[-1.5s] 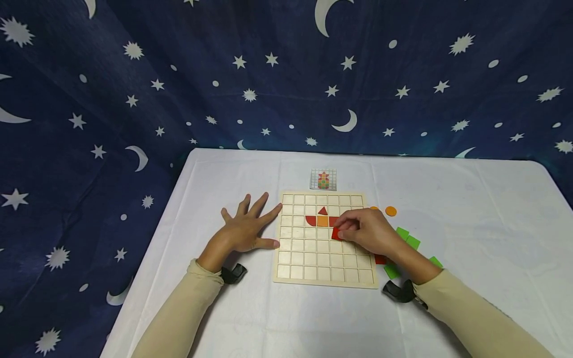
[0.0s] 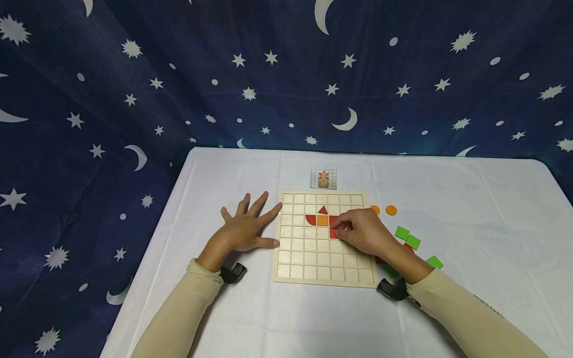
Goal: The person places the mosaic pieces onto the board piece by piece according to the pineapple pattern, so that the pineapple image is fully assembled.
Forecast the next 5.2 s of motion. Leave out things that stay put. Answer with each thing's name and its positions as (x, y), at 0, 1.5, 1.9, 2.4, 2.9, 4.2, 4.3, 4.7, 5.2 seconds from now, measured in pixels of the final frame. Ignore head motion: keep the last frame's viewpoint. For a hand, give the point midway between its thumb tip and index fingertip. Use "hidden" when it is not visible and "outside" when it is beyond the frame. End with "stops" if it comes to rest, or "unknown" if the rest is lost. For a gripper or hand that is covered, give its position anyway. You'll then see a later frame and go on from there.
orange circle tile: (375, 210) (375, 210) (375, 210) (373, 210) (374, 211) (337, 227) (332, 229) (327, 233) (324, 232)
right hand: (338, 232) (363, 214) (382, 214) (378, 211) (376, 212) (338, 227) (335, 229) (329, 233) (326, 232)

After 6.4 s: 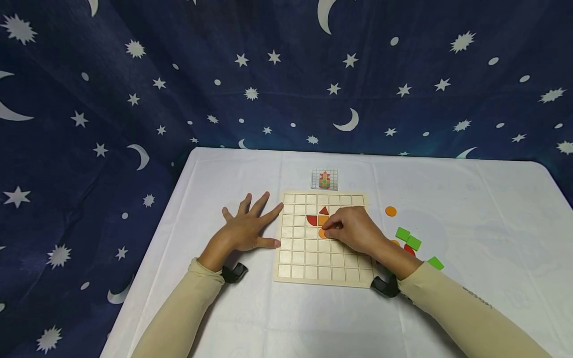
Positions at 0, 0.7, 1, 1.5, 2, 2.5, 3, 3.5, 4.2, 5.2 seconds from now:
red quarter-circle tile: (381, 251) (381, 251) (381, 251) (381, 252) (383, 252) (363, 243) (332, 235) (321, 234) (311, 234) (310, 235)
right hand: (326, 234) (367, 218) (382, 240) (386, 255) (386, 256) (364, 246) (339, 236) (325, 234) (315, 233) (314, 232)

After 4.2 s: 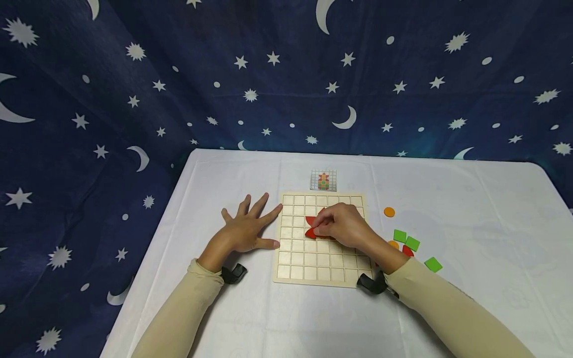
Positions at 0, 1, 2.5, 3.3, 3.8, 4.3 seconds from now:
right hand: (315, 232) (314, 231) (323, 227) (381, 201) (394, 209) (399, 224)

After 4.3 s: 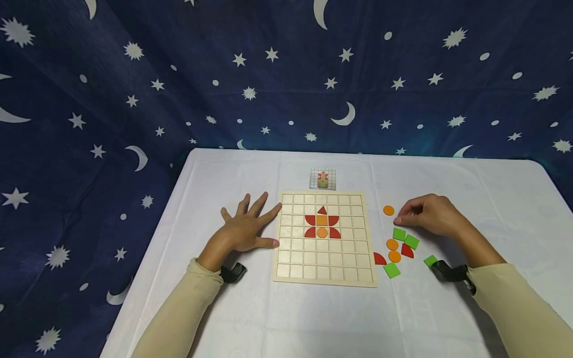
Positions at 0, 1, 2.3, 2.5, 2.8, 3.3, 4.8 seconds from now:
green square tile: (399, 234) (399, 235) (361, 228) (349, 234) (337, 240) (327, 243) (322, 245)
right hand: (399, 222) (400, 237) (362, 228) (352, 234) (341, 240) (331, 243) (327, 246)

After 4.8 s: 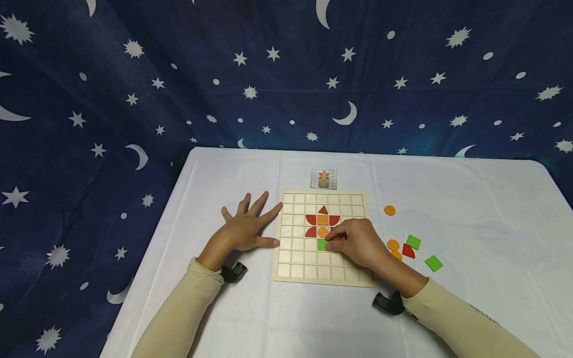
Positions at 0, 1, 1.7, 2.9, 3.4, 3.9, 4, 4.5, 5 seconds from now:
orange circle tile: (393, 245) hidden (393, 243) (352, 242) (339, 245) stops
right hand: (328, 246) (357, 234) (393, 245) (355, 242) (343, 245) stops

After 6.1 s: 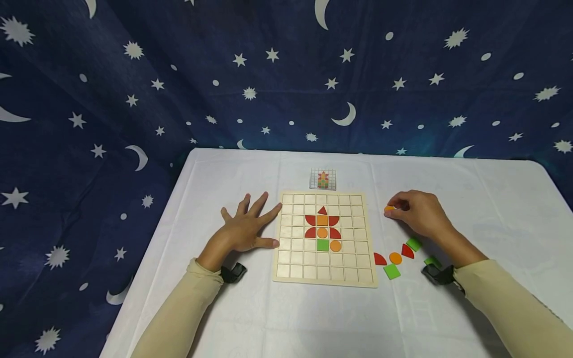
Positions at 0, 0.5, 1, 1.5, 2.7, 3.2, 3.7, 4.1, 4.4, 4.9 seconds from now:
orange circle tile: (389, 210) (378, 213) (367, 216) (338, 228) (311, 244) stops
right hand: (391, 212) (389, 211) (368, 216) (341, 229) (314, 243) (312, 244) (311, 245) (312, 246) (311, 246) (329, 238)

